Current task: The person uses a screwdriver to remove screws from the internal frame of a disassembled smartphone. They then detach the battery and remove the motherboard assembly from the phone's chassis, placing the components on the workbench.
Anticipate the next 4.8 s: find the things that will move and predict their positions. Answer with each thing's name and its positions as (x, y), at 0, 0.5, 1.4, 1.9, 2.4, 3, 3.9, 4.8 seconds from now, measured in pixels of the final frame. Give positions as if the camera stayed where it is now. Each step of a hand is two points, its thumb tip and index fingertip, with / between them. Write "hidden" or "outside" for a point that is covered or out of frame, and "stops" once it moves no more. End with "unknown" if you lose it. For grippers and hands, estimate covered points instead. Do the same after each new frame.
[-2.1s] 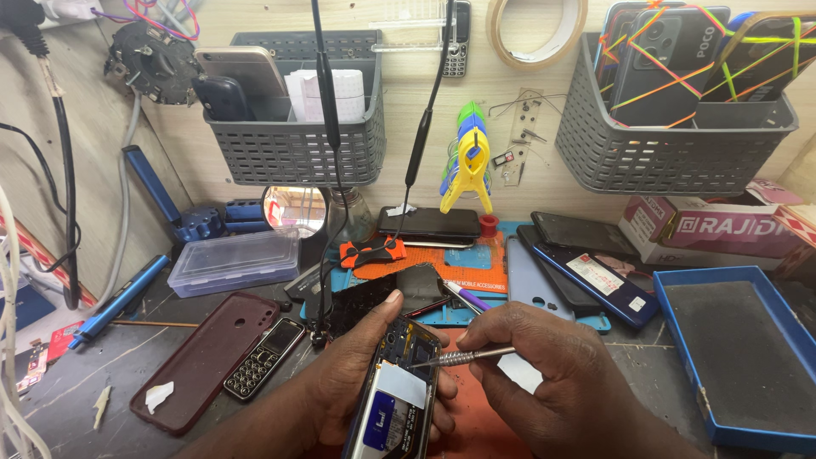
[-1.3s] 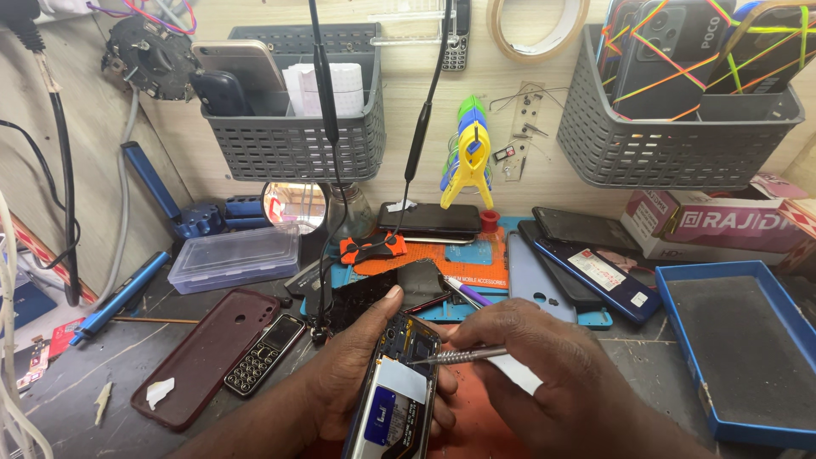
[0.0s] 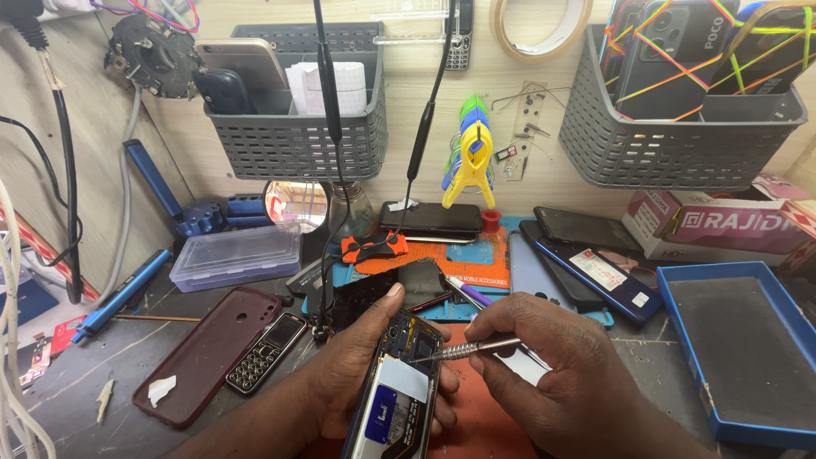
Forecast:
opened smartphone with exposed battery: (395, 398) (396, 398) (392, 390) (393, 389) (374, 352) (350, 299) (354, 307) (357, 312)
silver precision screwdriver: (465, 349) (466, 349) (490, 344) (495, 338) (506, 315) (470, 340) (454, 353) (450, 353)
left hand: (391, 282)/(443, 339) (391, 282)/(443, 342) (385, 279)/(451, 348) (384, 279)/(450, 347) (324, 282)/(394, 263) (307, 246)/(388, 268) (314, 261)/(390, 275) (318, 272)/(390, 279)
right hand: (483, 366)/(477, 343) (481, 366)/(478, 343) (499, 356)/(491, 325) (500, 347)/(499, 322) (508, 318)/(509, 294) (487, 350)/(497, 325) (466, 355)/(465, 335) (459, 368)/(458, 364)

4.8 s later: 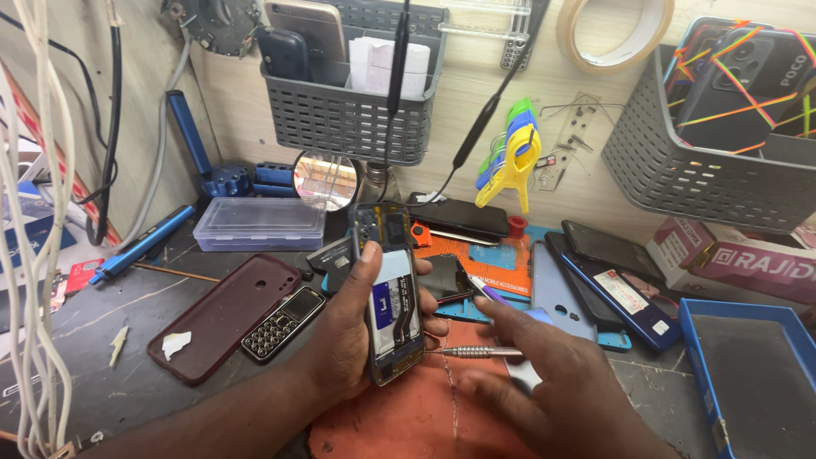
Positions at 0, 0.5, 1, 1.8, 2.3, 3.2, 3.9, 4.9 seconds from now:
right hand: (484, 367)/(482, 363) (485, 375)/(480, 364) (496, 376)/(477, 322) (490, 368)/(489, 341) (494, 372)/(492, 348) (492, 367)/(493, 352) (493, 365)/(497, 351) (475, 389)/(484, 313)

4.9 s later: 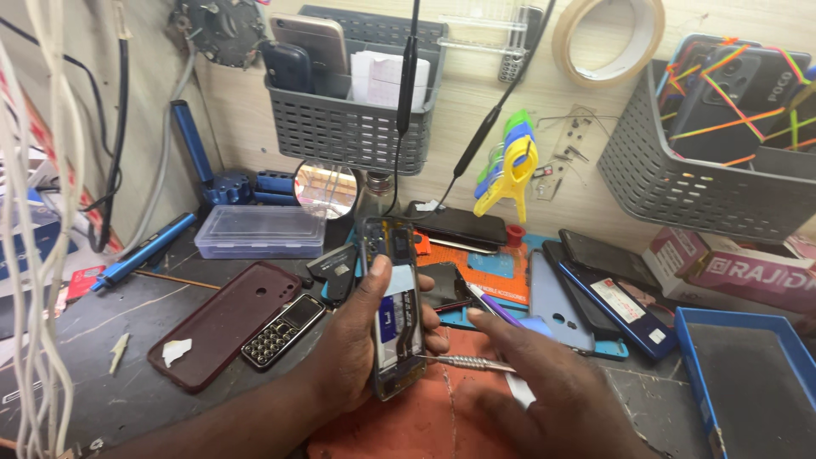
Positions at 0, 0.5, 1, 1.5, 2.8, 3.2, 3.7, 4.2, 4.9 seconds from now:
silver precision screwdriver: (473, 363) (474, 363) (474, 360) (484, 360) (470, 375) (462, 379) (467, 376) (460, 376) (466, 372)
right hand: (472, 392)/(481, 317) (498, 384)/(484, 343) (489, 370)/(481, 339) (499, 373)/(498, 352) (473, 386)/(480, 343) (473, 398)/(475, 373) (484, 390)/(469, 364) (471, 385)/(465, 359) (483, 391)/(470, 356)

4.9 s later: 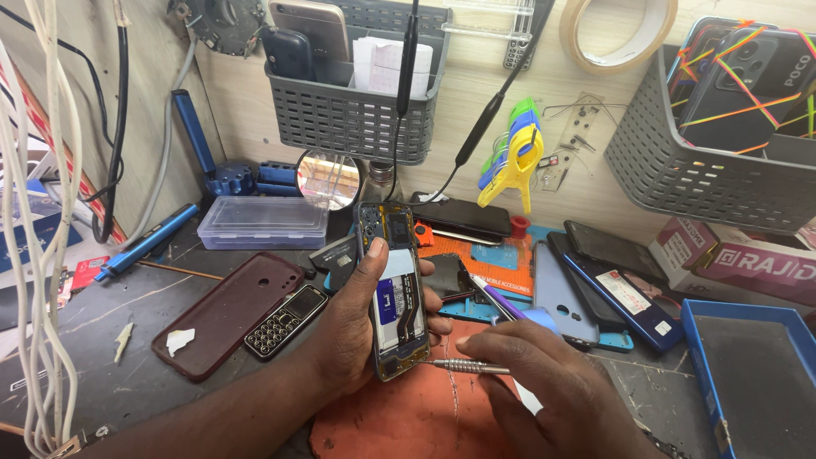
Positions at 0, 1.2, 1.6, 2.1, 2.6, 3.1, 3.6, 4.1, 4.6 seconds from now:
left hand: (369, 242)/(430, 267) (380, 247)/(436, 272) (394, 255)/(442, 273) (384, 253)/(434, 270) (383, 252)/(432, 267) (365, 240)/(423, 261) (367, 240)/(425, 260) (370, 242)/(427, 259) (384, 251)/(436, 264)
right hand: (488, 385)/(475, 350) (480, 382)/(480, 374) (484, 390)/(466, 355) (482, 370)/(476, 330) (470, 387)/(481, 334) (476, 382)/(481, 363) (475, 383)/(479, 368) (474, 385)/(471, 359) (478, 378)/(473, 367)

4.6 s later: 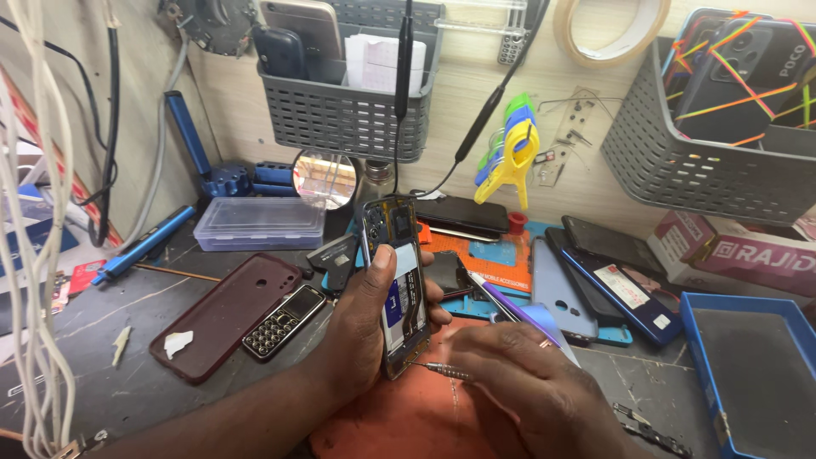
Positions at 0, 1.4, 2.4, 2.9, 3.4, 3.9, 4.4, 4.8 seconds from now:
silver precision screwdriver: (458, 372) (462, 361) (459, 362) (453, 370) (450, 372) (447, 378) stops
left hand: (376, 250)/(430, 261) (373, 250)/(422, 255) (372, 245)/(420, 254) (363, 245)/(412, 252) (364, 243)/(415, 253) stops
right hand: (473, 375)/(468, 364) (462, 387)/(471, 334) (477, 367)/(472, 351) (468, 380)/(472, 364) (461, 387)/(466, 368) (462, 394)/(460, 373) (444, 395)/(446, 377) (452, 406)/(446, 369)

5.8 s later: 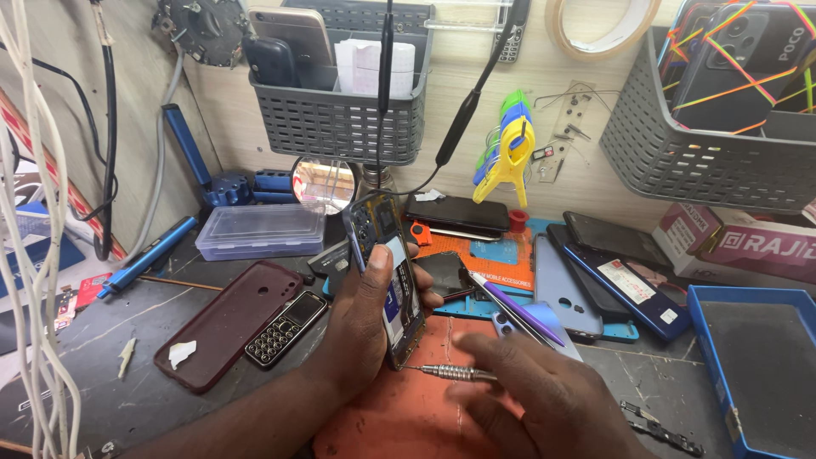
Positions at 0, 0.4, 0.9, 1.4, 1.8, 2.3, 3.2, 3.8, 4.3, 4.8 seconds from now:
left hand: (371, 250)/(413, 252) (376, 251)/(417, 252) (371, 249)/(413, 252) (372, 249)/(418, 254) (372, 249)/(419, 255) (388, 258)/(422, 260) (385, 261)/(421, 270) (389, 263)/(424, 272) (387, 263)/(419, 266) (392, 264)/(425, 274)
right hand: (456, 394)/(465, 336) (462, 384)/(460, 353) (481, 378)/(483, 357) (465, 382)/(471, 358) (464, 381)/(471, 359) (466, 391)/(470, 374) (462, 396)/(476, 337) (463, 399)/(472, 337) (474, 385)/(464, 352) (463, 388)/(472, 343)

